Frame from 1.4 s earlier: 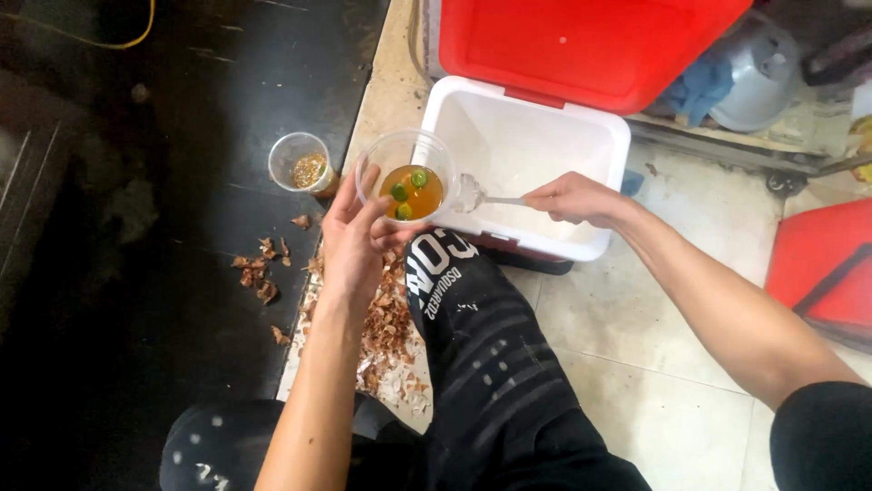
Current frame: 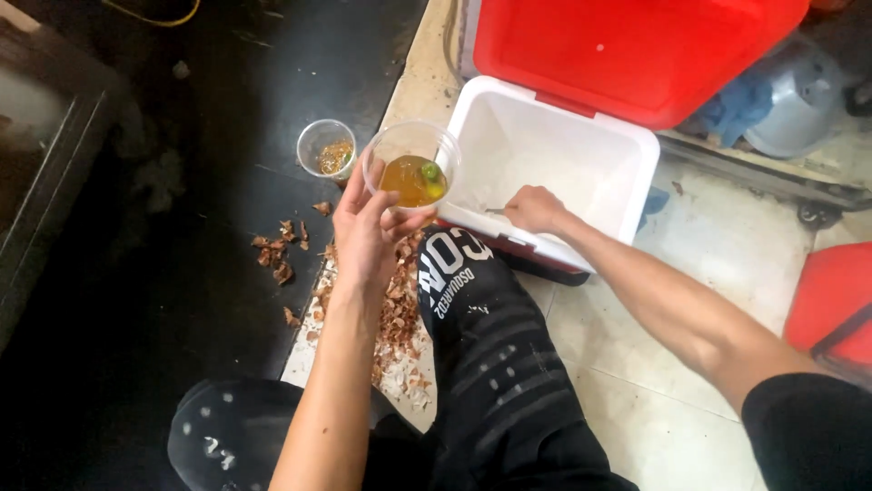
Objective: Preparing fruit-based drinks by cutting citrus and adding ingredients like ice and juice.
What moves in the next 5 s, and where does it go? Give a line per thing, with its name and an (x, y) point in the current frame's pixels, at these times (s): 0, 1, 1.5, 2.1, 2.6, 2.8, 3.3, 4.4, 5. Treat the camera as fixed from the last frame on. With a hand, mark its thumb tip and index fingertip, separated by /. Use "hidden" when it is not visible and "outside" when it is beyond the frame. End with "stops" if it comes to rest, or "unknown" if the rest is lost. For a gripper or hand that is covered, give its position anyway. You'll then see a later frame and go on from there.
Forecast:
clear plastic cup of amber drink with lime halves: (411, 170) (476, 141) (443, 162) (426, 171) (470, 144) (485, 138) (411, 174) (462, 158) (180, 296)
metal slotted spoon: (499, 211) (530, 86) (547, 184) (509, 201) (581, 115) (541, 92) (506, 203) (532, 86) (565, 171)
left hand: (399, 198)/(367, 149) (456, 170)/(428, 122) (424, 192)/(392, 141) (408, 200)/(378, 153) (458, 177)/(432, 119) (466, 170)/(440, 118) (398, 212)/(360, 164) (439, 201)/(419, 140) (208, 318)/(159, 312)
right hand: (513, 207)/(512, 211) (603, 147)/(590, 122) (564, 201)/(568, 203) (548, 198)/(539, 199) (652, 142)/(640, 118) (624, 161)/(604, 126) (528, 209)/(526, 211) (623, 176)/(610, 144) (612, 197)/(605, 184)

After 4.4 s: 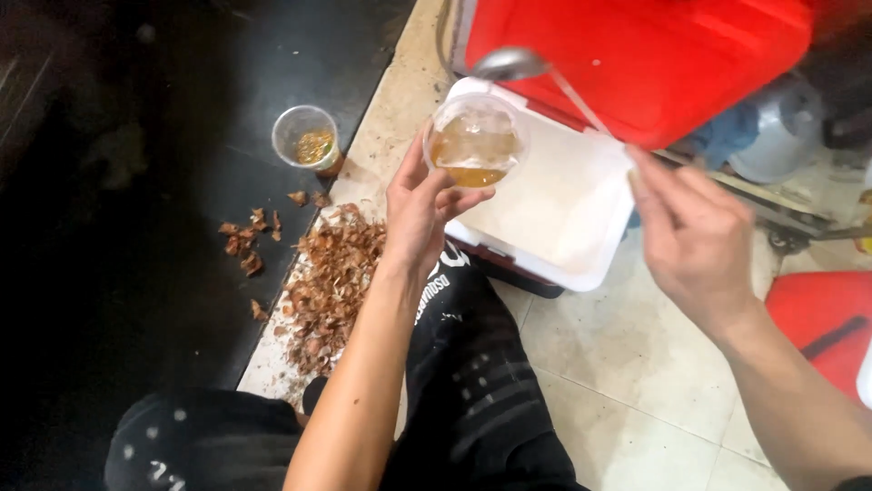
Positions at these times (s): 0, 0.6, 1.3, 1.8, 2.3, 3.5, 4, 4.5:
clear plastic cup of amber drink with lime halves: (476, 143) (160, 253) (164, 284) stops
clear plastic cup of passion fruit drink: (309, 140) (309, 140) (309, 140) (323, 143) (323, 130) (436, 122) (387, 152) (439, 135)
metal slotted spoon: (556, 79) (567, 176) (528, 203) (514, 188) (500, 208) (555, 172) (482, 202) (574, 121)
left hand: (445, 185)/(431, 122) (187, 280)/(135, 269) (213, 320)/(225, 313) (315, 157)/(302, 156) (304, 149)/(285, 131) (413, 147)/(396, 99) (364, 182)/(346, 135) (419, 158)/(406, 111)
right hand: (635, 181)/(626, 147) (611, 207)/(605, 194) (544, 219)/(547, 220) (532, 210)/(528, 212) (530, 211)/(519, 216) (577, 199)/(573, 195) (520, 205)/(512, 209) (664, 137)/(648, 134)

